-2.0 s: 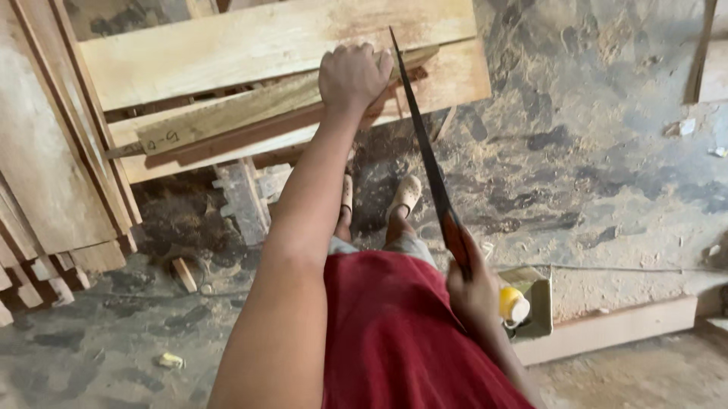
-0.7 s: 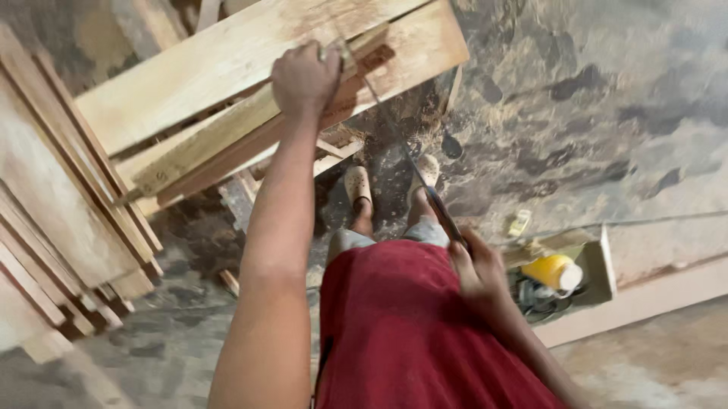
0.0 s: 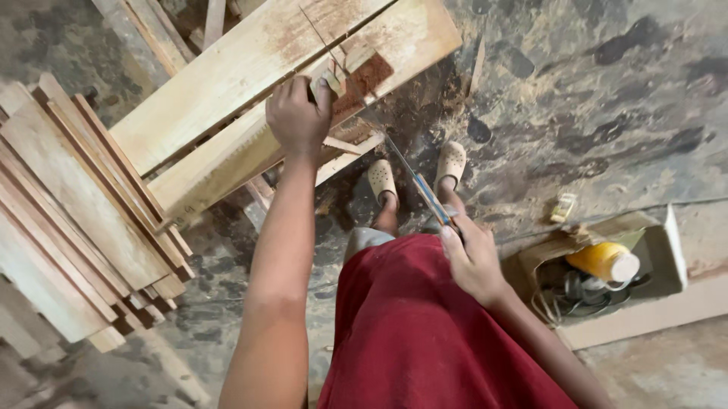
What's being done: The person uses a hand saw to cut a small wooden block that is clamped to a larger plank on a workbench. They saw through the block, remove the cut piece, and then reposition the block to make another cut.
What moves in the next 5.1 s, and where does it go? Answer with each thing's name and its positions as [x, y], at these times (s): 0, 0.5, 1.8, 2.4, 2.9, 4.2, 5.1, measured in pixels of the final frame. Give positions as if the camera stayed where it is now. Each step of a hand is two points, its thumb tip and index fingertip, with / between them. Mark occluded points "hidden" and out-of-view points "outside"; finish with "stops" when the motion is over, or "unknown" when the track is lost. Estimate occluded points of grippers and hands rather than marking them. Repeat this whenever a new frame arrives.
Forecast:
hand saw with orange and blue handle: [390, 142] [383, 150] [374, 112] [394, 145] [391, 140] [375, 114] [381, 129]
left hand: [319, 79]/[309, 84] [324, 63]/[314, 85] [332, 60]/[313, 71] [336, 56]/[319, 82] [334, 58]/[319, 78] stops
right hand: [452, 229]/[446, 215] [440, 233]/[443, 252] [423, 175]/[425, 201] [454, 230]/[451, 245] [446, 219]/[446, 239] [421, 174]/[423, 194] [427, 192]/[426, 205]

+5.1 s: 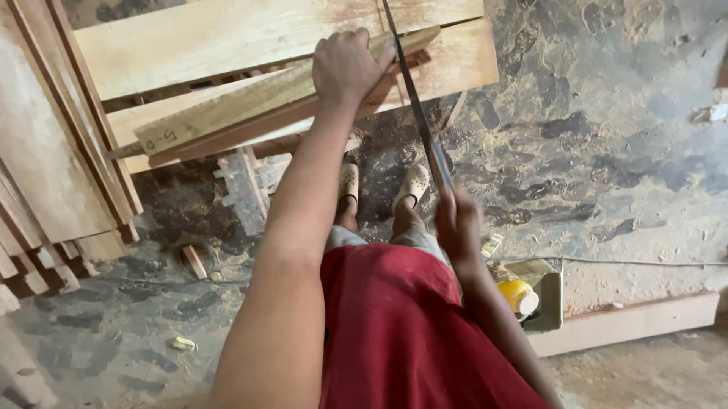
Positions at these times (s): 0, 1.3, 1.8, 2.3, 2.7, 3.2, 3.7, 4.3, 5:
hand saw with orange and blue handle: [423, 125] [431, 156] [431, 149] [429, 152] [432, 160] [428, 152] [424, 140] [411, 104] [428, 156]
left hand: [394, 39]/[364, 54] [387, 34]/[355, 54] [393, 43]/[358, 61] [391, 47]/[360, 66] [394, 43]/[360, 54] [388, 42]/[357, 61] [391, 35]/[358, 55] [387, 33]/[357, 54] [391, 32]/[359, 39]
right hand: [451, 197]/[441, 210] [466, 242]/[457, 262] [460, 237]/[452, 252] [461, 237]/[454, 256] [465, 245]/[455, 260] [462, 237]/[454, 253] [459, 226]/[449, 243] [445, 191]/[440, 208] [464, 245]/[461, 261]

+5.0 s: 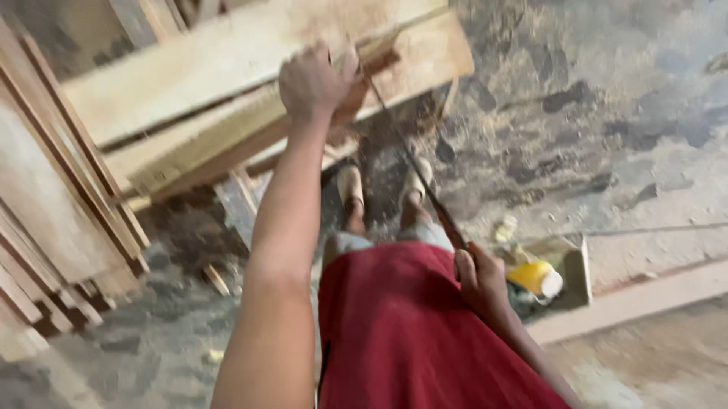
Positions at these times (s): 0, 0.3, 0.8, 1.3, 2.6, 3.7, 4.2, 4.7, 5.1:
hand saw with orange and blue handle: [412, 159] [403, 141] [402, 148] [472, 142] [496, 128] [455, 91] [451, 126] [464, 145] [511, 157]
long wooden block with tenon ends: [256, 123] [250, 113] [247, 120] [244, 107] [307, 131] [289, 133] [233, 110] [231, 123] [290, 54]
left hand: [356, 46]/[328, 57] [350, 42]/[322, 59] [345, 47]/[322, 73] [326, 69]/[315, 55] [402, 38]/[399, 9] [257, 147]/[275, 149] [182, 119]/[202, 128] [200, 116]/[195, 116] [277, 120]/[256, 63]
right hand: [459, 242]/[459, 258] [450, 227]/[448, 241] [446, 229]/[442, 241] [499, 239]/[485, 251] [519, 209]/[499, 226] [482, 178]/[469, 200] [489, 207]/[481, 220] [496, 216]/[484, 232] [528, 227]/[504, 235]

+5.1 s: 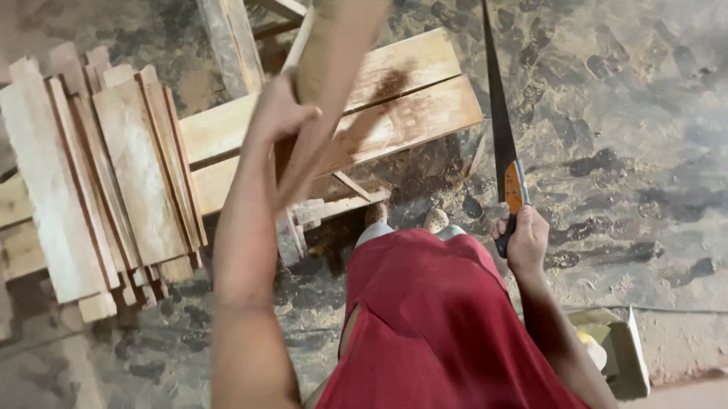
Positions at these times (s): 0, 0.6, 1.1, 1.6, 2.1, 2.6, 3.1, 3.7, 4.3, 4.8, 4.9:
hand saw with orange and blue handle: [504, 142] [468, 139] [437, 111] [442, 137] [440, 148] [439, 145] [433, 132] [425, 116] [425, 112] [422, 106] [431, 139]
long wooden block with tenon ends: [324, 80] [331, 133] [321, 128] [317, 126] [315, 128] [316, 133] [316, 134] [317, 137] [316, 136] [314, 133] [315, 144]
left hand: [311, 111]/[300, 71] [335, 140]/[341, 118] [406, 75]/[394, 80] [397, 70]/[384, 83] [400, 70]/[385, 82] [398, 70]/[384, 84] [396, 72]/[383, 89] [399, 76]/[384, 83] [391, 75]/[384, 89] stops
right hand: [529, 202]/[509, 215] [499, 210]/[485, 226] [474, 173]/[464, 195] [484, 201]/[481, 228] [480, 205]/[474, 236] [481, 201]/[475, 228] [475, 192]/[467, 215] [454, 169]/[456, 166] [459, 165]/[453, 188] [458, 157]/[454, 177] [472, 196]/[466, 212]

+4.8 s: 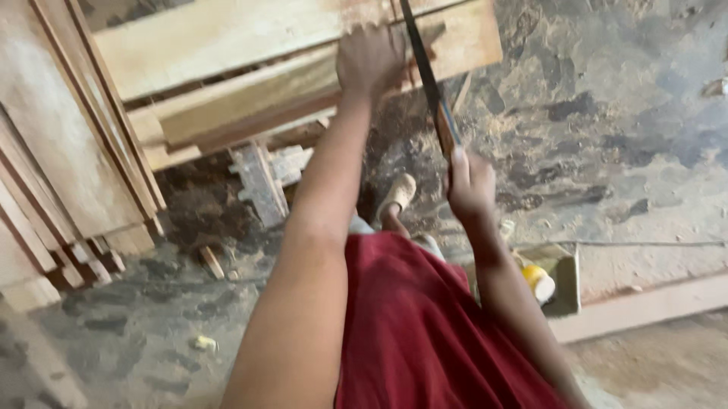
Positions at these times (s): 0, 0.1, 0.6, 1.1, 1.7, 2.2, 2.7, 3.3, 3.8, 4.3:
hand saw with orange and blue handle: [430, 89] [435, 133] [437, 146] [436, 147] [446, 173] [435, 153] [451, 149] [451, 166] [440, 164] [441, 165]
right hand: [463, 160]/[453, 179] [471, 210]/[460, 223] [472, 234]/[460, 231] [469, 224]/[458, 239] [479, 250]/[469, 271] [470, 233]/[459, 251] [484, 209]/[474, 222] [471, 235]/[466, 234] [473, 240]/[462, 262] [474, 236]/[465, 256]

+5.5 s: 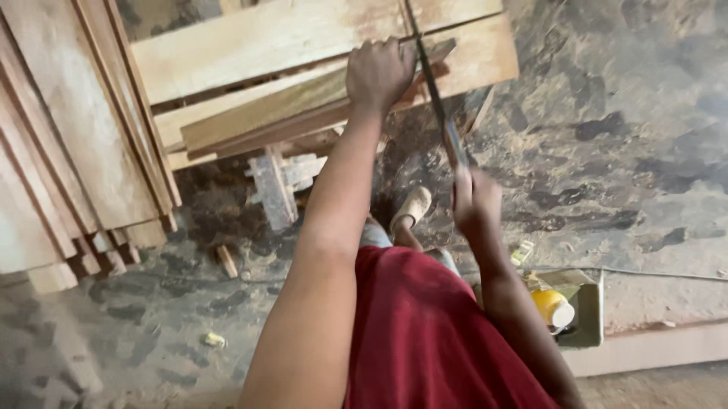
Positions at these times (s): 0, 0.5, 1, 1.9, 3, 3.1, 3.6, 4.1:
hand saw with orange and blue handle: [437, 102] [429, 91] [428, 92] [425, 90] [423, 110] [424, 114] [419, 104] [416, 93]
long wooden block with tenon ends: [307, 100] [304, 95] [298, 99] [296, 102] [292, 106] [292, 102] stops
right hand: [462, 185]/[458, 199] [457, 172]/[451, 189] [458, 176]/[452, 192] [452, 168]/[446, 183] [450, 183]/[446, 198] [451, 191]/[447, 202] [452, 184]/[442, 193] [446, 175]/[444, 195]

